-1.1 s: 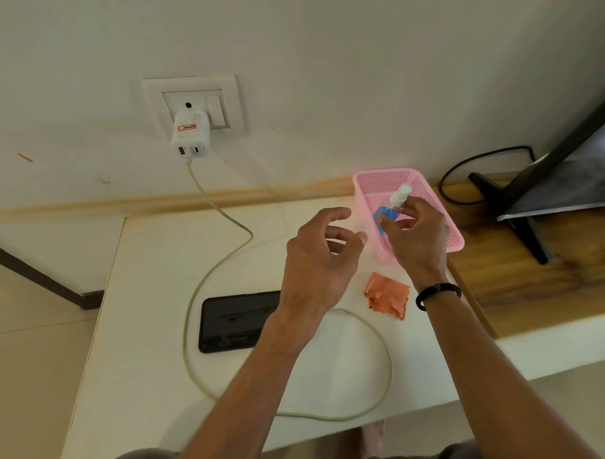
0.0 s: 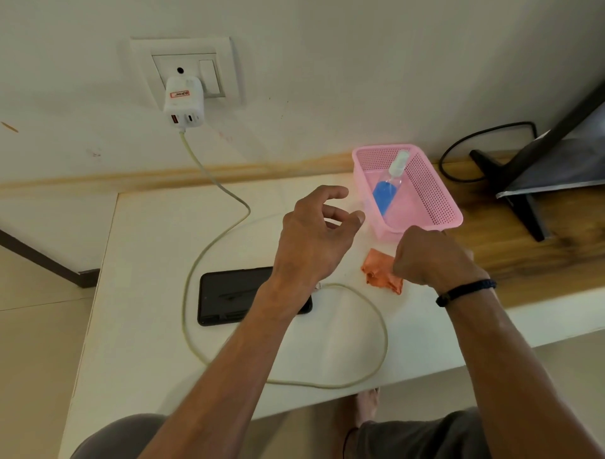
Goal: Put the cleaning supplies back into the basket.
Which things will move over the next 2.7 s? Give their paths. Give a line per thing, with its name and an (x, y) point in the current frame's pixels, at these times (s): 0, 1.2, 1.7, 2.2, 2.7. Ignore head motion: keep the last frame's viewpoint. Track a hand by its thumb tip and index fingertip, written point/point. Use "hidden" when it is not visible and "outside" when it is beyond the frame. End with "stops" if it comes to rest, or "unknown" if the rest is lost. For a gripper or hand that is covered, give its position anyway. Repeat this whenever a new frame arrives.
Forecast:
orange cleaning cloth: (382, 271) (420, 205) (411, 205) stops
left hand: (361, 209)/(347, 189) (362, 212)/(350, 193) (360, 210)/(348, 191) (342, 198)/(331, 180) (220, 155)/(212, 136)
right hand: (402, 264)/(405, 255) (443, 167)/(430, 202) (426, 189)/(425, 198) (438, 156)/(430, 165) (292, 166)/(291, 159)

